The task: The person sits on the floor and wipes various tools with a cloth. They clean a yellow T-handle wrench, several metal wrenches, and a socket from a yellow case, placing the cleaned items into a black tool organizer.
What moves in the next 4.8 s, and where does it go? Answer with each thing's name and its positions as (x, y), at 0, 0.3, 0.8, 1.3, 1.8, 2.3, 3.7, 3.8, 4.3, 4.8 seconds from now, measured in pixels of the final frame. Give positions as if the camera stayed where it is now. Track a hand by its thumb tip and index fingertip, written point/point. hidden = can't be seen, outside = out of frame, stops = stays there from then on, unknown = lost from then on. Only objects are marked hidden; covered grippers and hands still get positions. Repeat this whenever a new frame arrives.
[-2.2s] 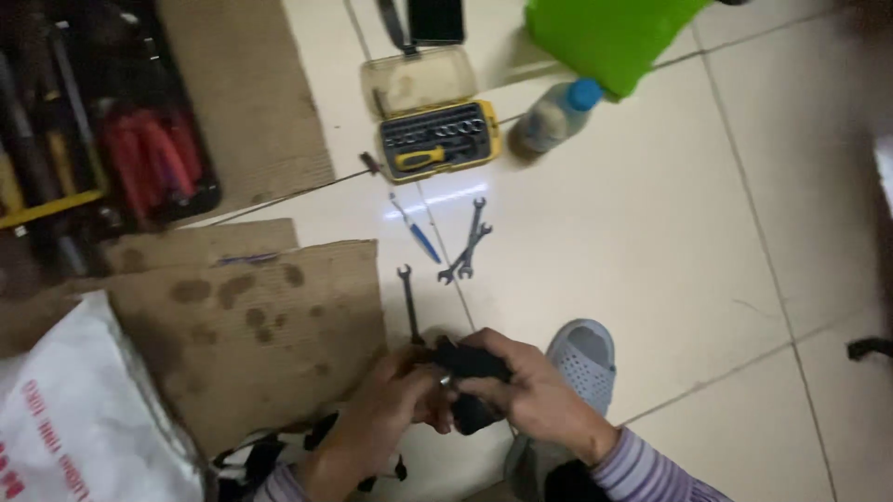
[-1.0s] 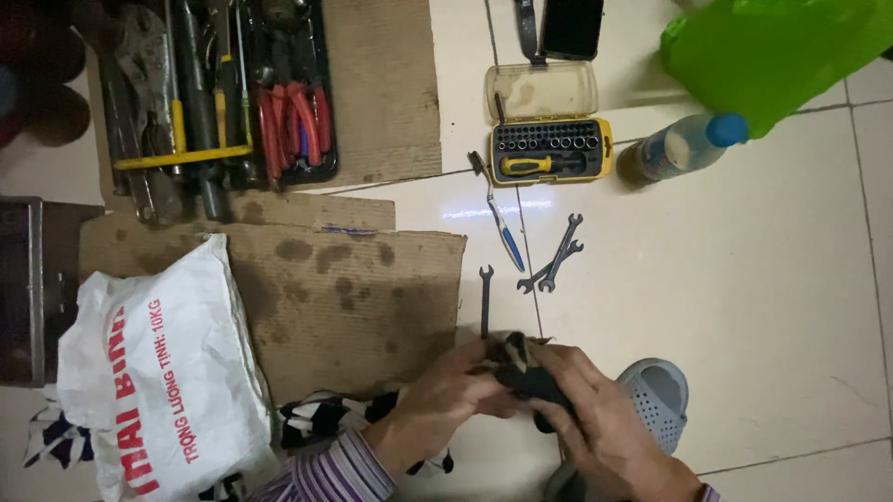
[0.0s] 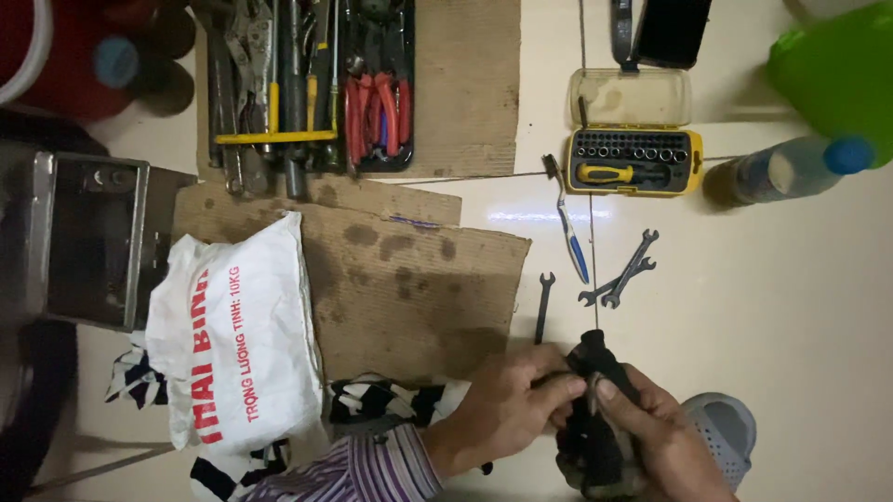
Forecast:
dark camouflage cloth: (597, 416) (624, 408) (619, 414) (616, 415) (626, 402) (624, 378) (630, 403) (557, 415) (532, 385) (575, 390)
dark open-end wrench: (543, 311) (543, 311) (543, 311) (543, 311) (543, 311) (559, 318) (533, 408) (515, 444) (499, 427) (504, 389)
left hand: (579, 381)/(573, 390) (515, 263)/(500, 284) (371, 23)/(359, 19) (363, 31)/(354, 23) (558, 281)/(530, 290) (558, 333)/(538, 342) (525, 448)/(534, 446) (522, 462)/(534, 464) (505, 450)/(500, 461) (492, 435)/(511, 436)
right hand: (597, 385)/(586, 378) (622, 393)/(619, 399) (618, 423)/(613, 416) (612, 419)/(608, 421) (618, 402)/(624, 386) (622, 397)/(629, 351) (633, 395)/(638, 352) (575, 426)/(569, 375) (546, 405)/(529, 368) (580, 400)/(579, 357)

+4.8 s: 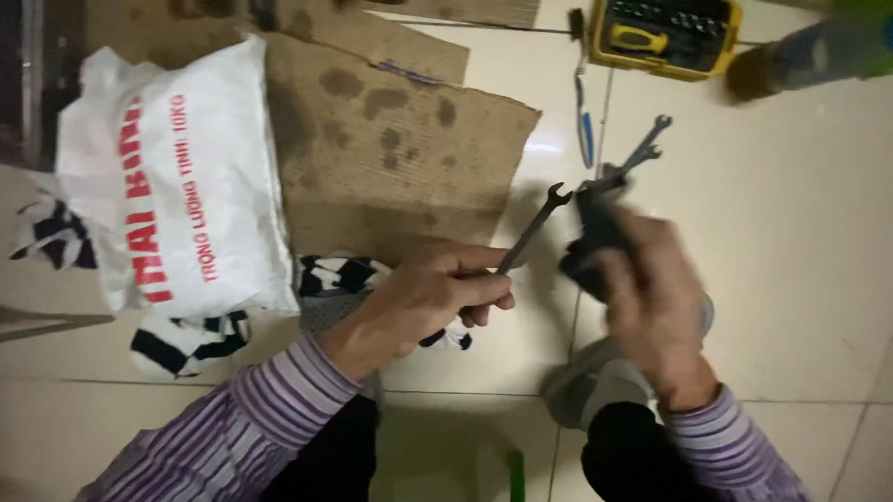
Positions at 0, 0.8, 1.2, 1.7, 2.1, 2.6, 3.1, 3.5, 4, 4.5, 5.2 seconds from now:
dark camouflage cloth: (597, 244) (606, 255) (579, 298) (558, 300) (579, 288) (665, 241) (601, 231) (615, 253) (613, 270) (592, 291) (589, 303)
dark open-end wrench: (527, 234) (533, 250) (520, 264) (498, 225) (553, 275) (537, 238) (540, 257) (546, 238) (572, 274) (497, 165) hidden
left hand: (510, 281)/(524, 287) (499, 271)/(496, 282) (498, 259)/(517, 259) (530, 243)/(536, 258) (551, 293)/(522, 319) (513, 253)/(520, 263) (531, 256)/(534, 275) (490, 219)/(513, 242) (547, 291)/(555, 302) (471, 179)/(474, 193) outside
right hand: (601, 254)/(607, 209) (615, 250)/(625, 203) (575, 282)/(579, 283) (551, 285)/(548, 284) (585, 270)/(575, 249) (657, 225)/(656, 220) (590, 249)/(574, 216) (602, 266)/(608, 212) (632, 238)/(628, 235) (578, 290)/(580, 278) (575, 302)/(575, 296)

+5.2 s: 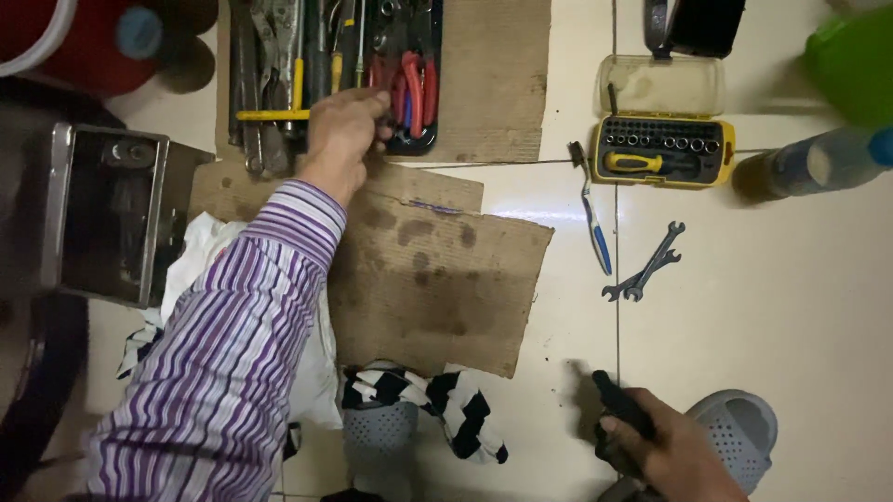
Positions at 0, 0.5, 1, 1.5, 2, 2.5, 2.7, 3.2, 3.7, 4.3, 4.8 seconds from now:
dark camouflage cloth: (621, 421) (622, 419) (627, 417) (626, 416) (621, 409) (688, 348) (662, 295) (665, 329) (619, 412) (631, 379) (660, 367)
steel open-end wrench: (642, 276) (642, 276) (642, 276) (642, 276) (642, 276) (642, 276) (642, 276) (668, 261) (596, 337) (608, 366) (618, 392)
left hand: (386, 100)/(386, 95) (374, 63)/(378, 66) (375, 53)/(378, 58) (361, 50)/(358, 49) (396, 54)/(374, 59) (417, 57)/(385, 42) (475, 126)/(466, 108) (555, 381)/(552, 380) (607, 348)/(623, 366) (603, 378)/(593, 406) (617, 416)/(613, 433)
right hand: (605, 420)/(607, 412) (608, 420)/(610, 405) (613, 420)/(614, 402) (614, 420)/(616, 394) (615, 411)/(613, 391) (670, 331)/(687, 337) (647, 277)/(679, 297) (652, 303)/(653, 308) (604, 411)/(603, 406) (631, 378)/(618, 346) (657, 349)/(664, 341)

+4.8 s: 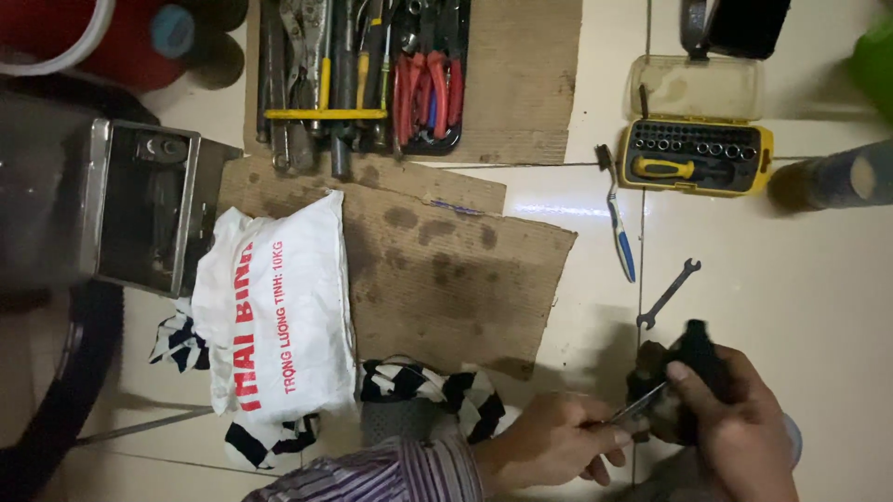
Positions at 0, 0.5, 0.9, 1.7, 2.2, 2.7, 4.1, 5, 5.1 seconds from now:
dark camouflage cloth: (679, 383) (629, 367) (630, 351) (655, 328) (650, 333) (631, 379) (657, 330) (649, 336) (653, 328)
steel open-end wrench: (635, 407) (595, 376) (597, 373) hidden hidden (603, 373) hidden hidden hidden
left hand: (632, 432)/(627, 448) (607, 390)/(606, 410) (602, 390)/(590, 412) (598, 368)/(583, 403) (573, 388)/(562, 396) (581, 386)/(565, 406) (615, 374)/(623, 375) (606, 388)/(614, 354) (613, 385)/(616, 360)
right hand: (677, 365)/(685, 356) (639, 371)/(632, 332) (645, 347)/(636, 316) (646, 360)/(621, 333) (649, 360)/(620, 340) (648, 378)/(637, 355) (630, 356)/(619, 322) (625, 367)/(604, 337) (644, 356)/(618, 333)

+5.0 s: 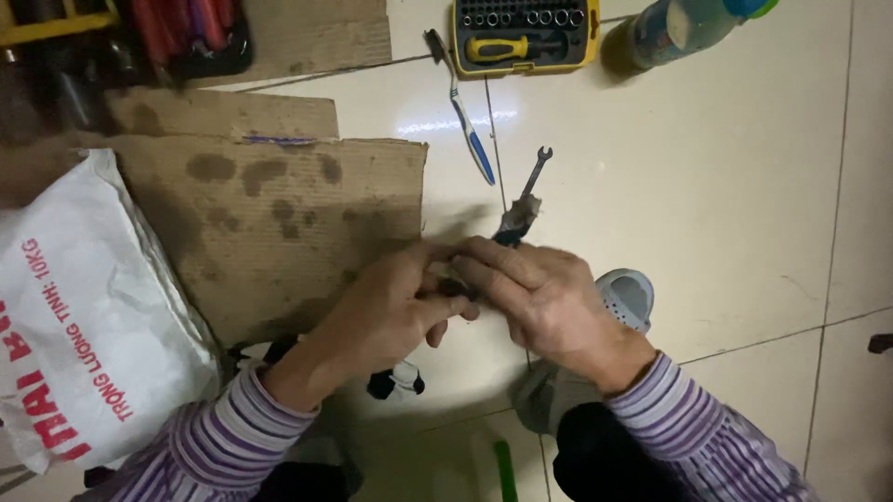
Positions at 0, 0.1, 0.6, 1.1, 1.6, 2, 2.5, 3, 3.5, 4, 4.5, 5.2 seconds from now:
dark camouflage cloth: (502, 244) (506, 235) (529, 264) (542, 252) (520, 282) (533, 283) (542, 309) (548, 309) (539, 266) (539, 281) outside hidden
steel open-end wrench: hidden hidden (476, 276) (491, 272) (457, 255) (359, 138) hidden hidden hidden hidden hidden hidden
steel open-end wrench: (532, 180) (532, 180) (532, 180) (532, 180) (532, 180) (532, 180) (532, 180) (532, 180) (532, 180) (540, 197) (608, 245) hidden
left hand: (471, 311)/(476, 271) (476, 306)/(480, 276) (455, 304)/(482, 296) (478, 295)/(475, 287) (410, 271)/(432, 246) (346, 197)/(358, 188) outside outside (511, 157)/(472, 168) (531, 222)/(508, 221) (603, 326)/(578, 291) unknown
right hand: (486, 283)/(459, 258) (502, 265)/(473, 249) (527, 256)/(514, 225) (543, 227)/(541, 232) (522, 260)/(531, 272) (543, 249)/(539, 253) (549, 273)/(544, 284) (550, 276)/(549, 282) (534, 288)/(564, 221) (549, 276)/(547, 251) outside unknown

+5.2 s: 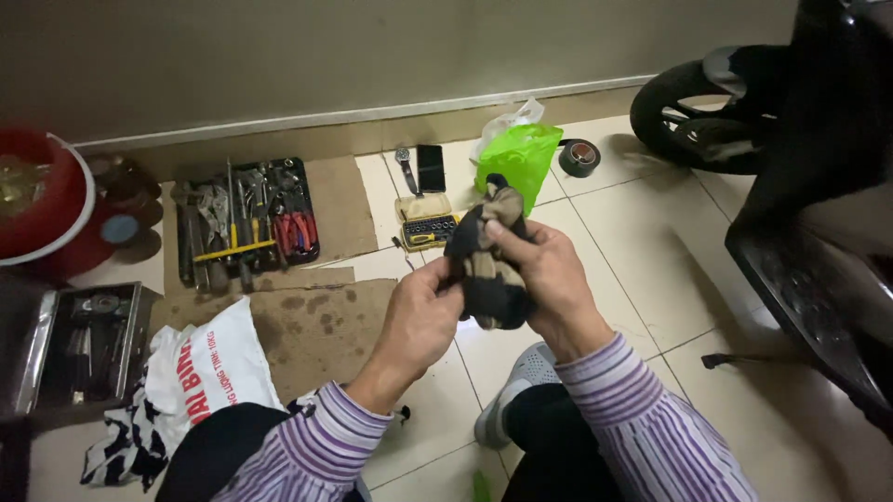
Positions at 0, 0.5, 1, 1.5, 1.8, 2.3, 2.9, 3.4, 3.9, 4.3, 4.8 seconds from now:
dark camouflage cloth: (491, 258) (505, 246) (510, 230) (453, 220) (431, 235) (446, 209) (495, 210) (487, 221) (492, 241) (471, 248) (478, 228)
steel open-end wrench: hidden hidden hidden hidden (464, 202) (458, 225) (451, 252) (431, 249) (433, 263) (422, 243) hidden
left hand: (475, 281)/(485, 282) (473, 283)/(485, 285) (453, 273)/(465, 265) (446, 260)/(450, 249) (449, 274)/(455, 273) (441, 269)/(445, 281) (446, 276)/(457, 271) (425, 258)/(424, 254) (455, 274)/(447, 264) (419, 243)/(427, 233) (452, 267)/(454, 293)
right hand: (481, 222)/(481, 229) (498, 213)/(499, 227) (539, 183)/(538, 184) (453, 253)/(455, 219) (453, 243)/(455, 227) (463, 227)/(462, 218) (495, 225)/(511, 200) (483, 245)/(499, 208) (499, 254)/(514, 217) (475, 266)/(485, 225) (475, 264)/(491, 217)

